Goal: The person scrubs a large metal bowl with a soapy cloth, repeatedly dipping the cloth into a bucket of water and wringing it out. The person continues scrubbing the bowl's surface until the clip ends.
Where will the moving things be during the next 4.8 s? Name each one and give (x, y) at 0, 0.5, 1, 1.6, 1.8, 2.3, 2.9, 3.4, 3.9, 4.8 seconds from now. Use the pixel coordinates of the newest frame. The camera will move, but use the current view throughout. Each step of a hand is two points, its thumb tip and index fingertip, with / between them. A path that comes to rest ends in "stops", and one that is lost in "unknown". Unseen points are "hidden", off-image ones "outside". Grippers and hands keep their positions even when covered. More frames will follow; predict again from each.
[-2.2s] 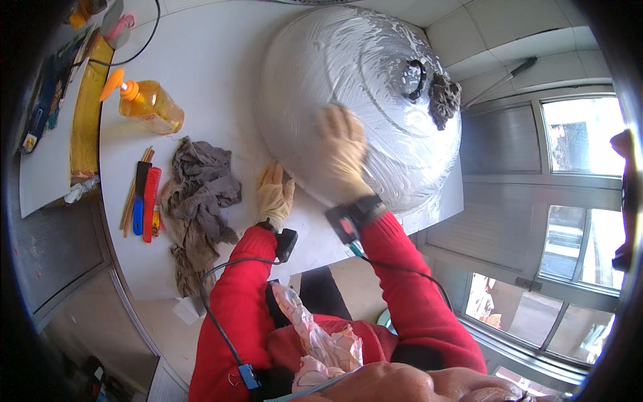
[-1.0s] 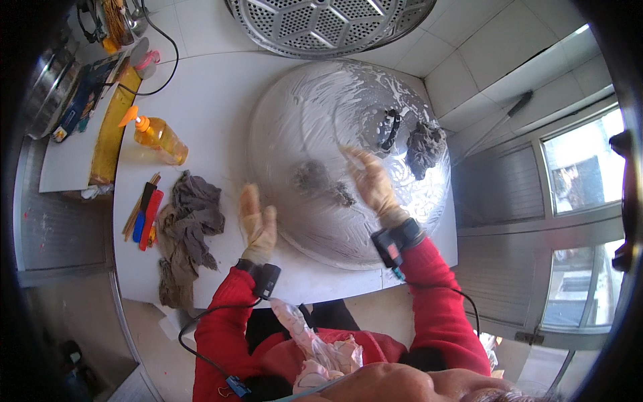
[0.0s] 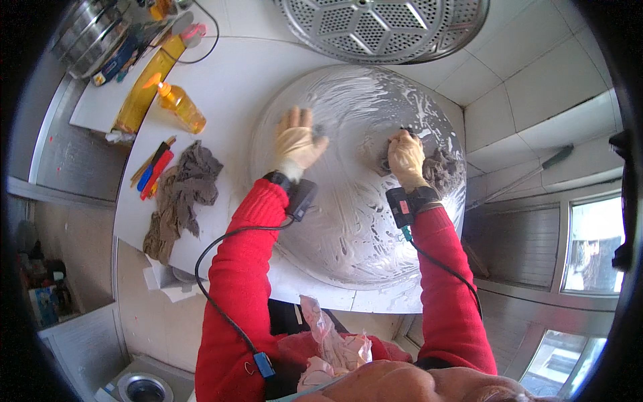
steel wool scrubber: (307, 131) (276, 165) (292, 134) (273, 157) (301, 253) (318, 261) (330, 256) (305, 200) (283, 180) (286, 199)
left hand: (328, 145)/(316, 115) (295, 173)/(277, 150) (316, 155)/(309, 130) (277, 169)/(266, 148) (313, 257)/(290, 229) (333, 250)/(299, 226) (340, 246)/(318, 221) (329, 216)/(312, 189) (273, 218)/(258, 195) (277, 223)/(272, 207)
right hand: (395, 142)/(397, 138) (401, 142)/(400, 138) (405, 144)/(403, 139) (409, 143)/(407, 139) (410, 142)/(407, 137) (404, 134)/(403, 129) (400, 132)/(402, 128) (401, 135)/(402, 130) (295, 193)/(281, 179) (285, 207)/(276, 202)

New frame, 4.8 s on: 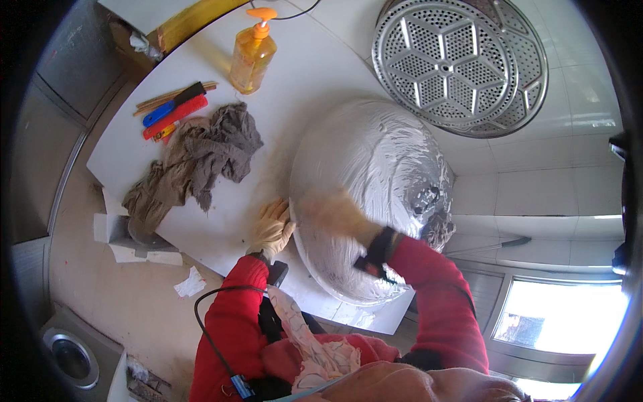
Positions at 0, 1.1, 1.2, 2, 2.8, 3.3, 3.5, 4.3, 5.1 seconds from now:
steel wool scrubber: (320, 206) (350, 169) (340, 224) (310, 184) (330, 241) (366, 201) (362, 286) (364, 285) (341, 251)
left hand: (295, 224)/(291, 205) (298, 226)/(293, 203) (297, 226)/(292, 203) (292, 222)/(291, 205) (297, 221)/(286, 199) (292, 217)/(282, 196) (292, 215)/(281, 194) (289, 214)/(279, 193) (294, 227)/(288, 196)
right hand: (318, 213)/(308, 204) (348, 185)/(338, 174) (344, 219)/(333, 212) (318, 202)/(311, 193) (343, 269)/(326, 263) (362, 238)/(354, 224) (368, 282)/(356, 280) (362, 292)/(350, 289) (331, 264)/(333, 255)

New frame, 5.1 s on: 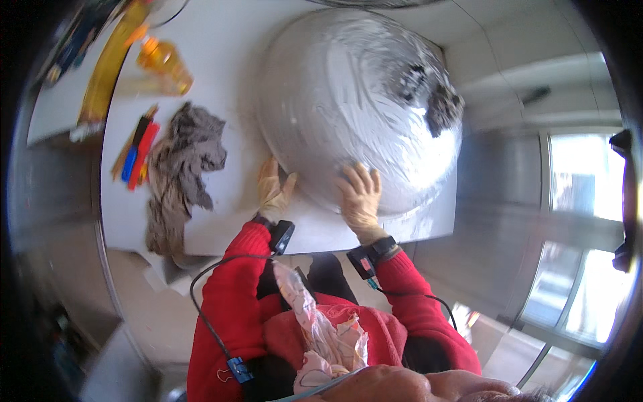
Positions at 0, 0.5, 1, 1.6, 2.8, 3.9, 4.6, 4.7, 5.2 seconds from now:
steel wool scrubber: (354, 175) (384, 206) (391, 210) (355, 203) (421, 193) (318, 179) (409, 198) (373, 187) (353, 208)
left hand: (296, 176)/(275, 151) (337, 151)/(363, 116) (329, 150)/(366, 114) unknown
right hand: (351, 192)/(347, 183) (371, 204)/(376, 200) (369, 206)/(386, 205) (340, 193)/(374, 195) (396, 185)/(417, 188) (310, 184)/(329, 169) (382, 187)/(405, 190) (346, 183)/(375, 178) (344, 191)/(373, 199)

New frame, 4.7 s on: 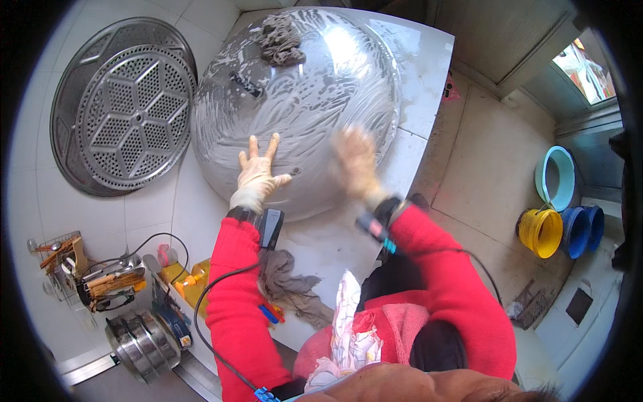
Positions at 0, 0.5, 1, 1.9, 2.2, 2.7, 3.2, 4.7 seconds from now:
steel wool scrubber: (348, 141) (368, 164) (384, 142) (380, 163) (378, 161) (362, 141) (339, 171) (338, 218)
right hand: (335, 167)/(337, 138) (345, 170)/(366, 139) (369, 146)/(383, 122) (375, 171)/(374, 151) (373, 177)/(371, 165) (360, 159)/(356, 139) (346, 165)/(337, 142) (333, 212)/(322, 206)

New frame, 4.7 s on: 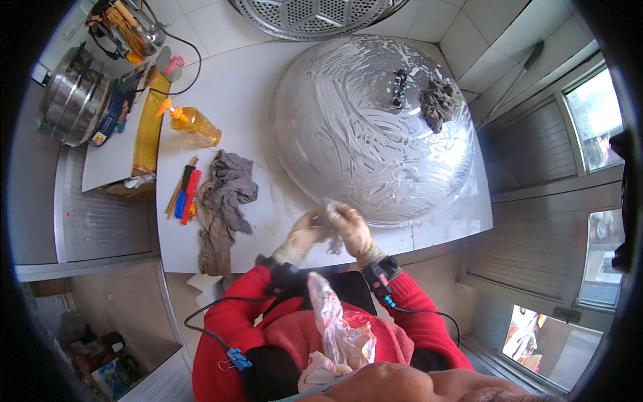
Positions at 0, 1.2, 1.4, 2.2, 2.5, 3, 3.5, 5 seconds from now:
steel wool scrubber: (333, 223) (281, 191) stops
small gray-brown dishcloth: (439, 103) (415, 100) (402, 80) (411, 174) (470, 134) (439, 94) (469, 164) (371, 154)
left hand: (326, 226)/(324, 208) (367, 178)/(362, 129) (367, 179)/(361, 130) (363, 176)/(365, 128) (363, 178)/(364, 130) (360, 181)/(362, 134) (361, 178)/(367, 131) (381, 163)/(380, 135)
right hand: (334, 216)/(329, 203) (422, 106)/(421, 92) (410, 88)/(408, 76) (393, 193)/(389, 173) (443, 133)/(452, 122) (425, 103)/(429, 85) (469, 155)/(470, 154) (396, 86)/(397, 81)

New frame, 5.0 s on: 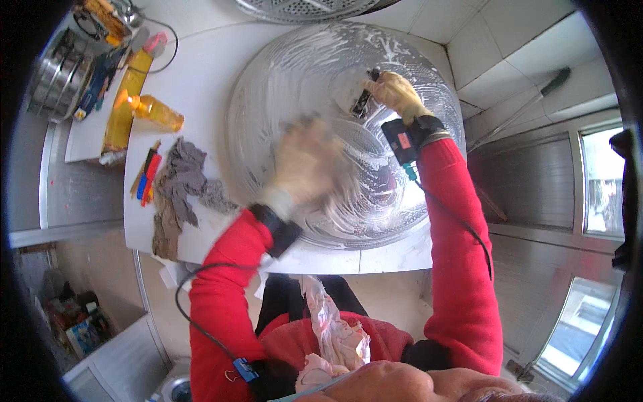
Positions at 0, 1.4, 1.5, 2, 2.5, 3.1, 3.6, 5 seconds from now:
small gray-brown dishcloth: (320, 166) (256, 171) (251, 130) (282, 94) (394, 60) (239, 106) (278, 210) (347, 277)
left hand: (329, 178)/(334, 144) (265, 160)/(238, 143) (257, 122)/(237, 103) (292, 85)/(288, 51) (387, 67)/(397, 44) (242, 109)/(239, 100) (279, 208)/(273, 183) (351, 263)/(356, 278)
right hand: (369, 87)/(373, 81) (369, 85)/(382, 90) (370, 86)/(384, 92) (368, 87)/(382, 99) (363, 92)/(375, 107) (370, 89)/(383, 102) (380, 126)/(383, 120) (360, 316)/(365, 299)

